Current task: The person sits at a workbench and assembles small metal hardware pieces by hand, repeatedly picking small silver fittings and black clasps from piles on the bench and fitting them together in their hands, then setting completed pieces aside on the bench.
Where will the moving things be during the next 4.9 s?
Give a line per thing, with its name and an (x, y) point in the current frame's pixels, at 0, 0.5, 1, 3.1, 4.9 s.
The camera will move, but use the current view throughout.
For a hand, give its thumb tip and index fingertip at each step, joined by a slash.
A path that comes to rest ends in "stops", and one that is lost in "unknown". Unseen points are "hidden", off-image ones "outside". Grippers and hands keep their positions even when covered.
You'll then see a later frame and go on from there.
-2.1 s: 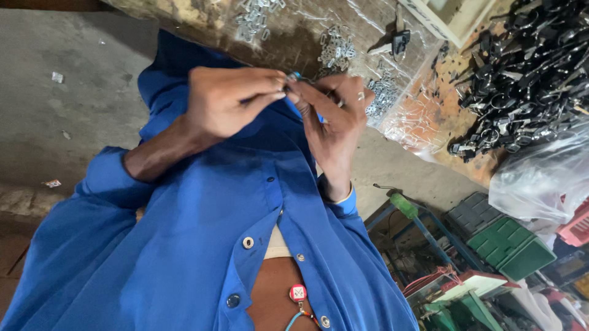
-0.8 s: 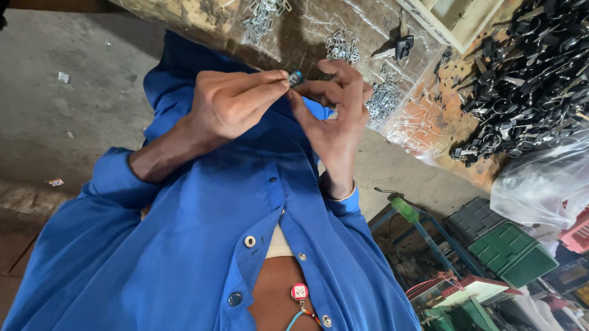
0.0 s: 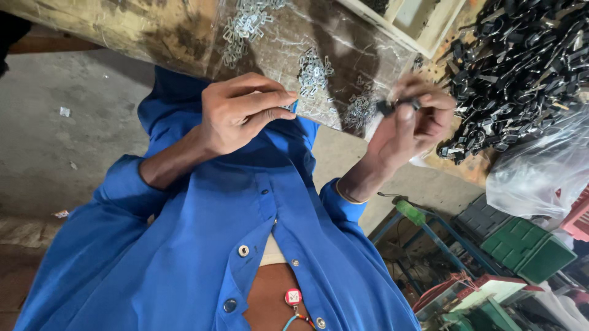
pair of black-headed keys on a ring: (398, 106) (324, 118) hidden hidden hidden
left hand: (288, 111)/(293, 94) (289, 117)/(291, 102) (289, 135)/(295, 115) outside outside
right hand: (397, 105)/(409, 96) (303, 118)/(311, 104) (548, 86)/(566, 83) outside outside

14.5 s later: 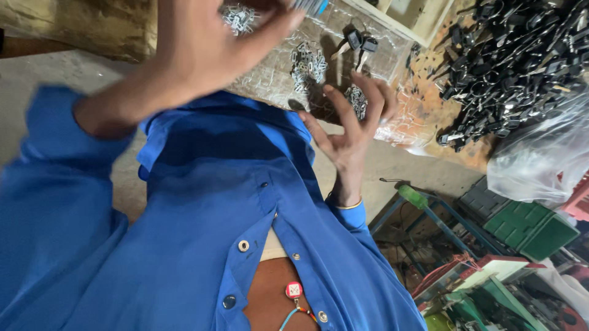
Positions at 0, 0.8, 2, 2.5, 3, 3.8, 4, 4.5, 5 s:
silver lock cylinder with blue end: (311, 6) (292, 104) (289, 104) (292, 104) (286, 106) (293, 101) (294, 101) (285, 95) (281, 75)
left hand: (282, 16)/(276, 13) (282, 113)/(282, 100) (281, 114)/(280, 101) (280, 116)/(281, 107) (278, 115)/(276, 103) (283, 110)/(282, 100) (284, 112)/(283, 102) (276, 105)/(274, 92) (273, 87)/(269, 73)
right hand: (297, 114)/(325, 97) (307, 115)/(314, 112) (299, 118)/(301, 110) (291, 115)/(303, 112) (312, 122)/(316, 123) (295, 110)/(308, 107) (296, 111)/(304, 109) (303, 108)/(314, 88) (303, 99)/(306, 95)

